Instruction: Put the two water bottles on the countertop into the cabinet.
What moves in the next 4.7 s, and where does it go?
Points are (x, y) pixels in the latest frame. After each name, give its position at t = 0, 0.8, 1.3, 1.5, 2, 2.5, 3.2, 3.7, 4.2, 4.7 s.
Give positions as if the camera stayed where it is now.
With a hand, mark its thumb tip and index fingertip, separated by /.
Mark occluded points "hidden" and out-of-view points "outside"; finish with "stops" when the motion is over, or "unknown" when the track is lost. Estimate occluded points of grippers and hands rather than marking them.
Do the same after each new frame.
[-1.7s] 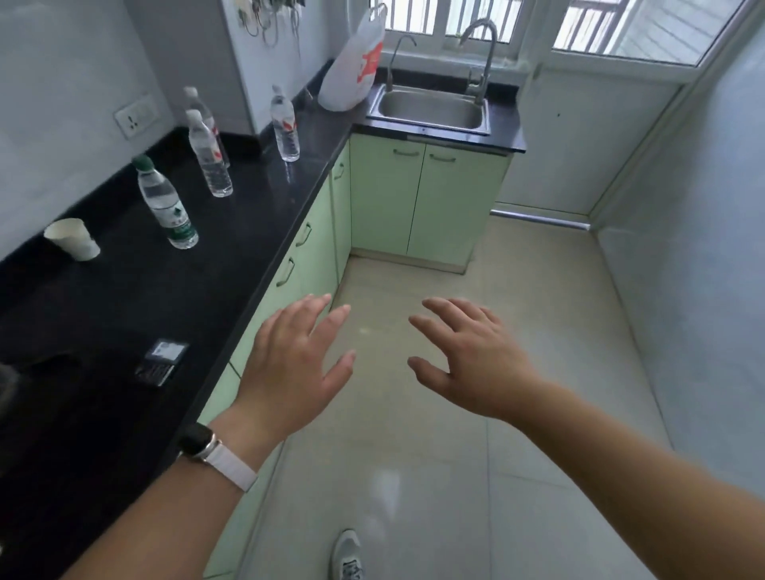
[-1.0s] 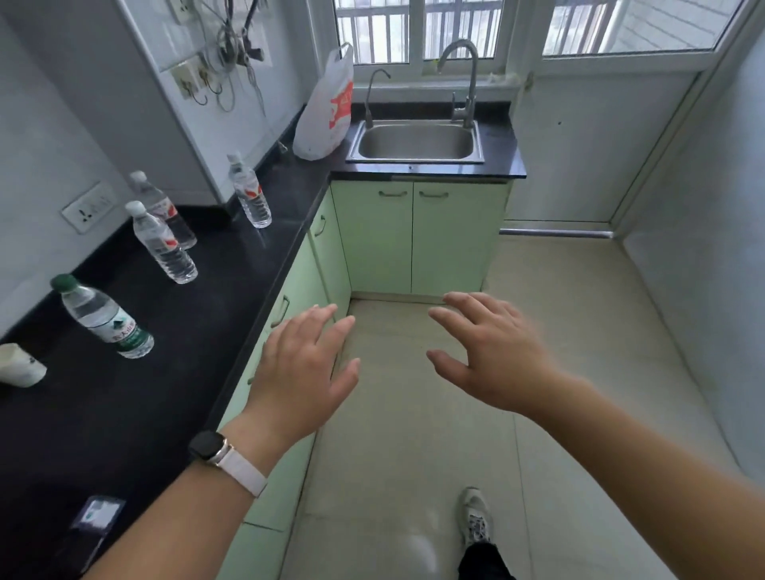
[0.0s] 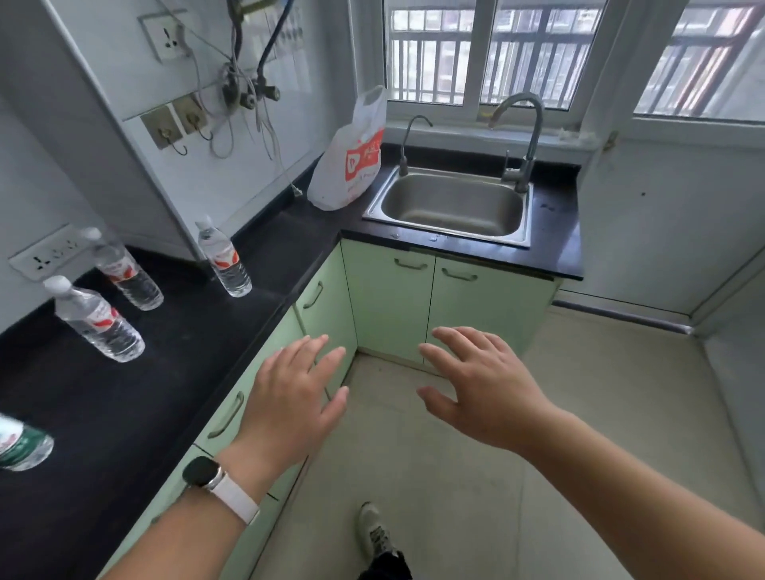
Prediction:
red-label water bottle with white cap: (225, 259) (225, 259) (225, 259) (225, 259) (225, 259) (223, 256) (218, 250) (221, 229) (232, 229) (236, 282)
red-label water bottle with white cap: (124, 271) (124, 271) (124, 271) (124, 271) (124, 271) (119, 266) (148, 262) (162, 246) (192, 253) (225, 324)
left hand: (339, 391)/(334, 359) (260, 268)/(249, 261) (239, 254)/(214, 259) (223, 258)/(197, 260) (179, 270)/(141, 278) (148, 261)/(114, 268) (160, 258)/(138, 259) (177, 244)/(151, 240) (209, 244)/(185, 247) (240, 311)/(219, 322)
right hand: (423, 393)/(428, 356) (318, 249)/(317, 237) (274, 223)/(263, 222) (257, 231)/(244, 223) (233, 254)/(230, 232) (211, 260)/(213, 243) (208, 257)/(205, 237) (216, 232)/(208, 213) (234, 225)/(216, 209) (248, 274)/(220, 261)

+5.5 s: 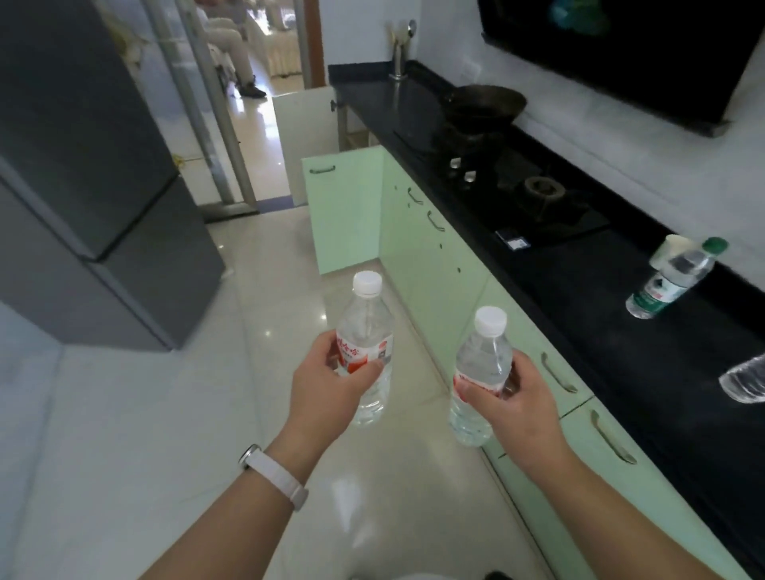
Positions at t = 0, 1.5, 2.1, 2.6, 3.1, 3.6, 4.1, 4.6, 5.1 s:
red-label water bottle with white cap: (480, 377) (301, 173) (254, 112) (255, 95) (291, 77) (301, 78) (299, 71) (316, 87) (341, 139)
red-label water bottle with white cap: (365, 347) (230, 165) (190, 108) (202, 90) (241, 56) (258, 60) (268, 58) (291, 65) (323, 123)
left hand: (382, 364)/(362, 338) (246, 181)/(229, 168) (204, 123)/(194, 116) (211, 106)/(201, 95) (249, 73)/(243, 62) (264, 76)/(264, 71) (273, 74)/(275, 70) (295, 78)/(297, 78) (326, 136)/(326, 131)
right hand: (459, 386)/(478, 355) (291, 174)/(295, 163) (242, 110)/(250, 101) (244, 89)/(252, 86) (281, 72)/(290, 69) (292, 73)/(302, 69) (289, 64)/(302, 66) (308, 80)/(318, 83) (334, 135)/(344, 135)

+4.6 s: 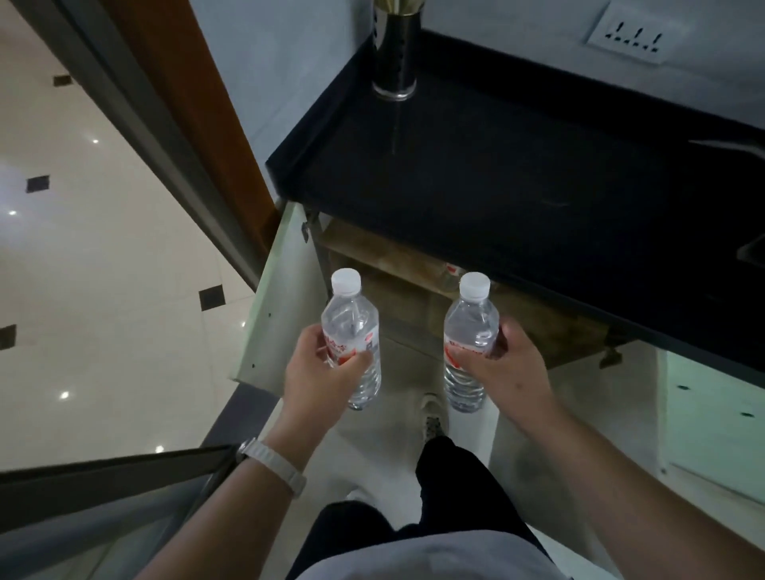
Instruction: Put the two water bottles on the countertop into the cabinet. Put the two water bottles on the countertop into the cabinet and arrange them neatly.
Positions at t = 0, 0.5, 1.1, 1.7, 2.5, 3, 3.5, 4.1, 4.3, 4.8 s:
red-label water bottle with white cap: (470, 343) (424, 313) (412, 270) (420, 236) (422, 233) (422, 233) hidden hidden hidden hidden
red-label water bottle with white cap: (351, 340) (373, 314) (371, 279) (383, 242) (391, 248) stops
left hand: (371, 353)/(344, 329) (379, 323)/(365, 310) (377, 274)/(362, 261) (393, 237)/(381, 221) (387, 256)/(369, 231) (386, 296)/(380, 276) (402, 320)/(393, 301) (467, 362)/(464, 326) (533, 391)/(529, 345) outside
right hand: (448, 349)/(472, 329) (412, 319)/(425, 302) (403, 278)/(417, 258) (410, 230)/(428, 217) (409, 243)/(428, 231) (403, 290)/(409, 269) (434, 318)/(439, 306) (532, 403)/(540, 380) (603, 424)/(595, 379) outside

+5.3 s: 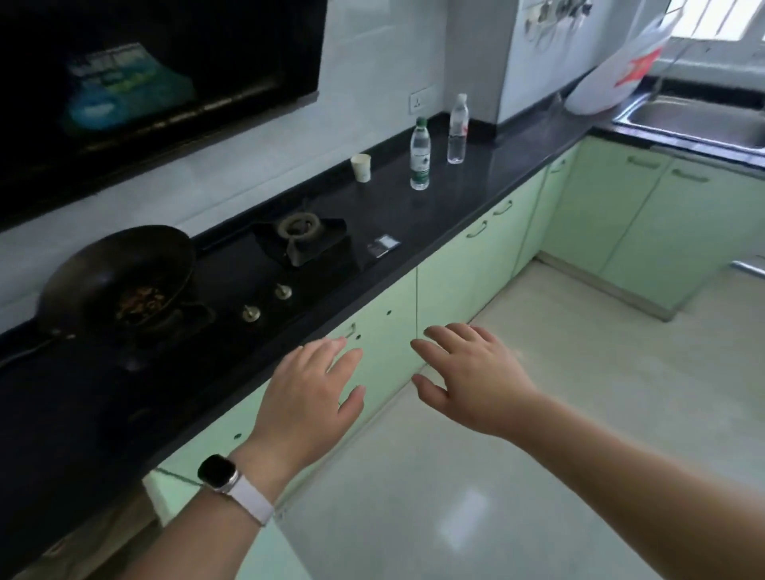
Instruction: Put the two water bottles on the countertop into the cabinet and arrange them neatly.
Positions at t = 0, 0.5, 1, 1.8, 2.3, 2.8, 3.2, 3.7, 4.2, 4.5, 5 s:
green-label water bottle with green cap: (420, 155) (420, 155) (420, 155) (420, 155) (420, 155) (420, 155) (420, 156) (420, 157) (415, 167) (414, 174) (418, 168)
left hand: (356, 387)/(349, 359) (412, 272)/(412, 258) (436, 192)/(440, 182) (521, 142)/(515, 137) (498, 132)/(490, 130) (465, 107)/(458, 105) (437, 118)/(423, 108) (433, 131)/(410, 130) (436, 149)/(417, 145) (436, 156)/(417, 155) (441, 153)/(426, 148)
right hand: (421, 376)/(429, 356) (466, 271)/(477, 261) (471, 192)/(485, 188) (556, 136)/(555, 135) (534, 126)/(533, 128) (493, 103)/(490, 105) (474, 105)/(473, 98) (458, 117)/(456, 109) (463, 129)/(460, 117) (459, 139)/(457, 131) (463, 136)/(461, 127)

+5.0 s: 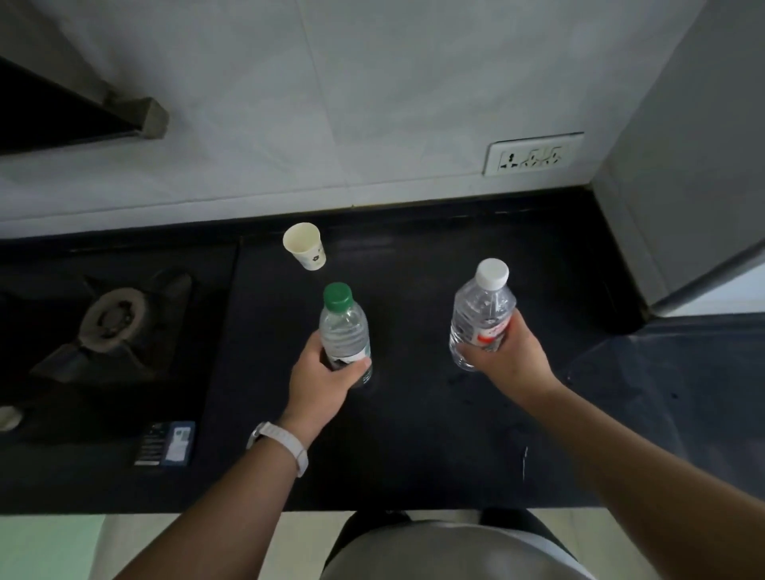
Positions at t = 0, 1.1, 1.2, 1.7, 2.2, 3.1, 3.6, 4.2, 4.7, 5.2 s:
red-label water bottle with white cap: (482, 317) (336, 498) (285, 566) outside outside outside outside outside outside outside
green-label water bottle with green cap: (345, 335) outside outside outside outside outside outside outside outside outside
left hand: (367, 362)/(348, 332) outside outside outside outside outside outside outside outside outside
right hand: (457, 350)/(485, 316) outside/(328, 520) outside outside outside outside outside outside outside outside

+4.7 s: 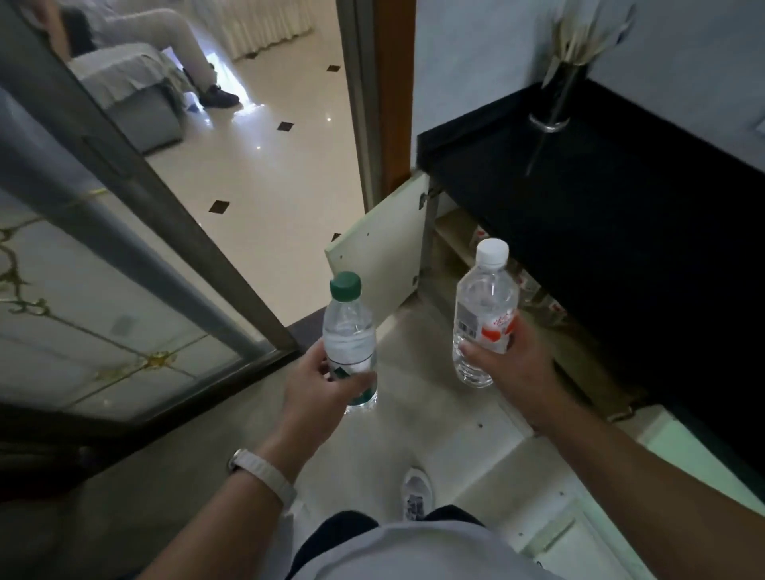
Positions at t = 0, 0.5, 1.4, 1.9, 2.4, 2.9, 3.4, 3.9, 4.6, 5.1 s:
red-label water bottle with white cap: (484, 315) (475, 249) (466, 217) (455, 256) (461, 272) (467, 248) (466, 236) (493, 246) stops
green-label water bottle with green cap: (350, 341) (374, 239) (403, 197) (419, 236) (428, 262) (440, 234) (454, 215) (464, 212) stops
left hand: (370, 383)/(361, 345) (378, 278)/(381, 255) (405, 229)/(409, 211) (420, 264)/(420, 248) (433, 279)/(431, 266) (445, 247)/(444, 232) (463, 224)/(458, 209) (471, 223)/(466, 207) (459, 255)/(461, 238) (477, 288)/(488, 277)
right hand: (463, 349)/(478, 317) (454, 279)/(475, 260) (442, 240)/(471, 231) (437, 272)/(457, 263) (447, 285)/(465, 273) (452, 259)/(468, 249) (452, 244)/(467, 236) (477, 251)/(499, 245) (477, 255)/(502, 253) (494, 289)/(509, 285)

